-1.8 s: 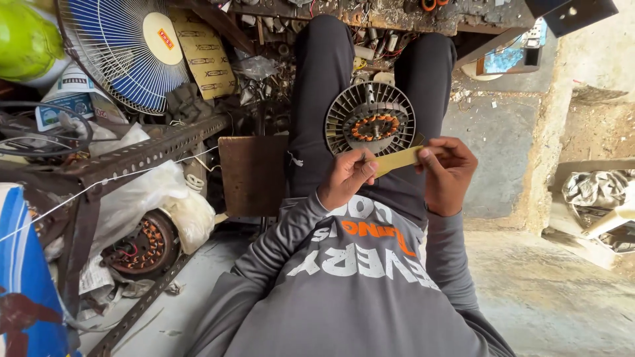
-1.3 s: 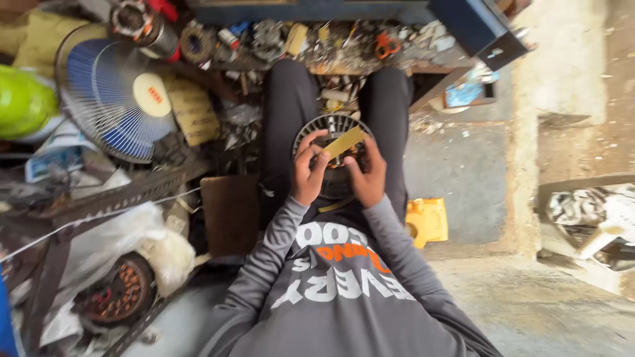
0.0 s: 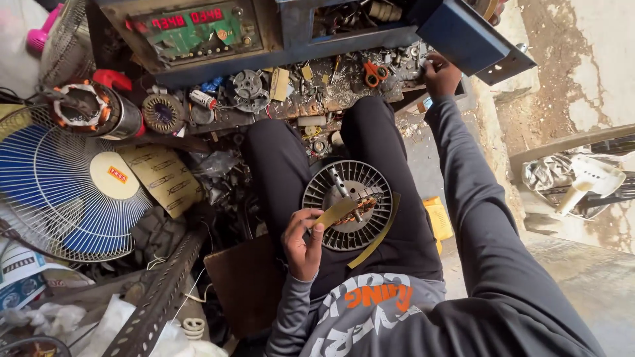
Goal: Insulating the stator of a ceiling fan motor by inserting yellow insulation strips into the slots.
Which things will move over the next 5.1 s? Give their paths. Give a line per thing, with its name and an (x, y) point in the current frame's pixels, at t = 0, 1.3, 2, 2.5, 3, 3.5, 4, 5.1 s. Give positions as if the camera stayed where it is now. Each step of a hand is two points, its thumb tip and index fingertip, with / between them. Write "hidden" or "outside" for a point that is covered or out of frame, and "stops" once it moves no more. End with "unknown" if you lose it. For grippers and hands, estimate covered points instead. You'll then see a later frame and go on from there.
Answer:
short wide yellow insulation strip: (335, 212) (374, 228) (372, 233) (360, 226) (345, 233) (345, 233) (345, 233) (346, 241)
left hand: (322, 221)/(320, 224) (358, 233)/(351, 240) (355, 239)/(351, 248) (348, 227)/(338, 238) (354, 253)/(357, 254) (354, 275)/(349, 273) (341, 280)/(340, 274) (342, 258)/(339, 256)
right hand: (425, 62)/(427, 58) (421, 184)/(421, 182) (416, 62)/(422, 57) (417, 82)/(421, 80) (366, 262)/(359, 262) (353, 269)/(356, 267) (351, 275)/(352, 277) (363, 236)/(360, 232)

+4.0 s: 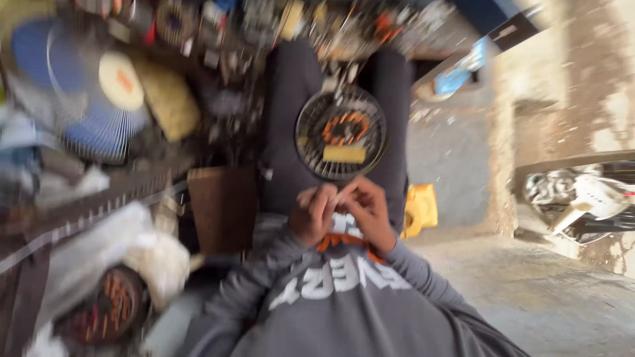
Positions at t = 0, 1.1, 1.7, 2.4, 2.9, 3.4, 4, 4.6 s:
short wide yellow insulation strip: (344, 155) (347, 165) (350, 166) (349, 174) (360, 186) (363, 187) (358, 191) (357, 193)
small white insulation piece: hidden (338, 175) (335, 173) (335, 177) (343, 188) stops
left hand: (334, 196)/(333, 192) (338, 182)/(334, 182) (336, 179)/(333, 181) (334, 184)/(330, 187) (338, 196)/(339, 199) (343, 196)/(324, 203) (344, 196)/(336, 186) (341, 195)/(338, 191)
right hand: (343, 198)/(344, 199) (364, 166)/(362, 161) (351, 179)/(350, 157) (355, 179)/(353, 174) (361, 184)/(356, 181) (350, 195)/(357, 169) (345, 200)/(348, 182) (342, 199)/(343, 183)

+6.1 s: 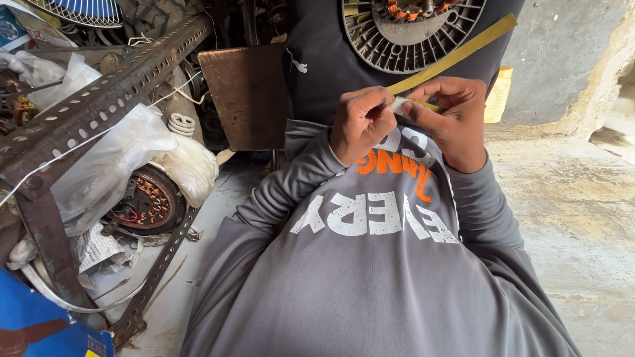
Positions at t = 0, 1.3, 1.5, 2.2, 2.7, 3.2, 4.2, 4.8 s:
short wide yellow insulation strip: (422, 107) (429, 108) (425, 110) (414, 108) (415, 113) (420, 115) (421, 117) (435, 102)
left hand: (391, 109)/(383, 114) (402, 111)/(394, 112) (403, 108)/(396, 111) (394, 97)/(390, 107) (388, 100)/(394, 116) (397, 105)/(394, 117) (399, 105)/(392, 116) (401, 90)/(395, 98)
right hand: (406, 106)/(410, 100) (411, 112)/(411, 111) (407, 119)/(412, 111) (391, 112)/(409, 90) (392, 124)/(407, 94) (393, 124)/(411, 97) (394, 124)/(412, 99) (431, 110)/(443, 84)

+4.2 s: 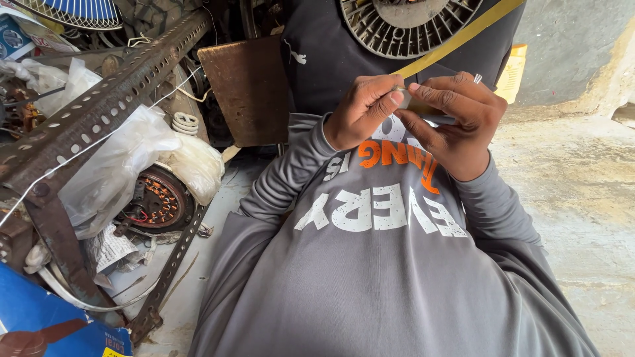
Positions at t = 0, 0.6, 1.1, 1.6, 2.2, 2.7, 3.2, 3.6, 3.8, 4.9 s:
short wide yellow insulation strip: (425, 105) (439, 89) (433, 58) (448, 5) (452, 28) (449, 44) (449, 44) (447, 42) (446, 42) outside
small white insulation piece: (402, 97) (407, 86) (398, 59) (405, 25) (406, 42) (404, 56) (403, 56) (402, 56) (404, 55) (405, 16)
orange-handled scissors: hidden hidden hidden hidden (426, 109) (417, 104) (418, 103) (416, 106) (417, 98) outside
left hand: (401, 94)/(394, 105) (402, 77)/(397, 86) (394, 54)/(397, 59) (401, 22)/(401, 13) (399, 43)/(400, 42) (397, 53)/(402, 58) (398, 53)/(404, 58) (397, 53)/(399, 69) (399, 51)/(402, 65) (406, 19)/(396, 26)
right hand: (396, 113)/(414, 87) (435, 97)/(448, 69) outside unknown

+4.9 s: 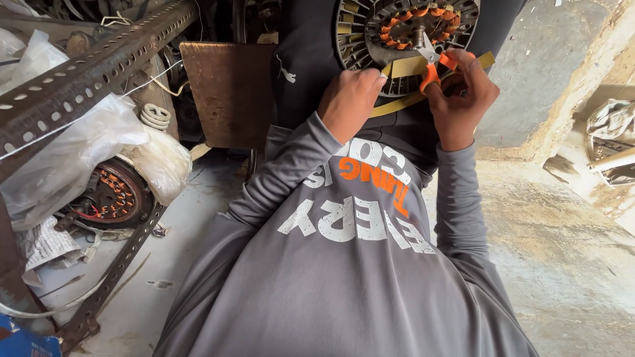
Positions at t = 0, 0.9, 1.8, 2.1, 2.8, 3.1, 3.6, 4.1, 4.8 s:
short wide yellow insulation strip: (409, 66) (416, 65) (416, 81) (408, 122) (391, 107) (400, 127) (404, 132) stops
small white insulation piece: (384, 75) (363, 88) (401, 80) (394, 110) (386, 115) stops
orange-handled scissors: (434, 61) (444, 77) (436, 85) (437, 105) (392, 129) (390, 126) (388, 129) (397, 129) (395, 129)
left hand: (384, 78)/(375, 81) (361, 88)/(356, 84) (399, 83)/(391, 81) (393, 112)/(386, 108) (384, 117)/(375, 99) (385, 120)/(372, 92) (378, 114)/(370, 92) (383, 118)/(373, 92) (381, 116)/(369, 96)
right hand: (436, 80)/(448, 52) (443, 88)/(451, 68) (436, 95)/(446, 78) (429, 120)/(437, 96) (386, 126)/(398, 114) (385, 128)/(399, 112) (389, 139)/(396, 114) (386, 130)/(402, 115) (380, 131)/(402, 113)

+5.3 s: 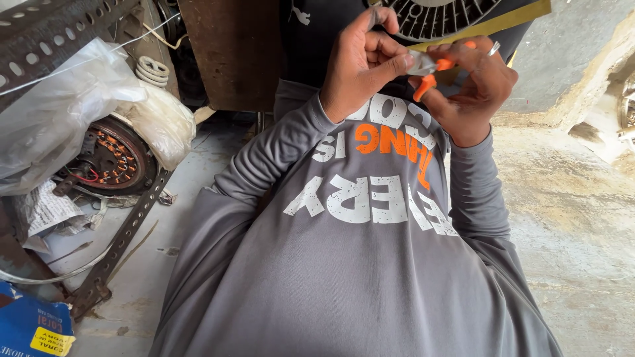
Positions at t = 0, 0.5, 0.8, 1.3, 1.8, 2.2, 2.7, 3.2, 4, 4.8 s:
short wide yellow insulation strip: (442, 72) (445, 25) (446, 34) (448, 37) (450, 38) (450, 39) (449, 38) (448, 38) (447, 32) (444, 34)
small white insulation piece: (417, 61) (412, 29) (413, 38) stops
orange-handled scissors: (431, 71) (428, 104) (419, 91) (416, 94) (416, 94) (415, 96) (414, 96) (414, 95) (416, 89) (417, 82)
left hand: (409, 56)/(396, 31) (404, 31)/(375, 27) (404, 37)/(376, 34) (407, 41)/(381, 36) (406, 41)/(380, 38) stops
right hand: (422, 75)/(447, 50) (421, 124)/(413, 97) (404, 119)/(400, 89) (401, 121)/(396, 89) (400, 121)/(396, 89) (399, 122)/(396, 89) (397, 121)/(394, 89) (397, 120)/(394, 89) (397, 115)/(397, 85) (398, 108)/(401, 88)

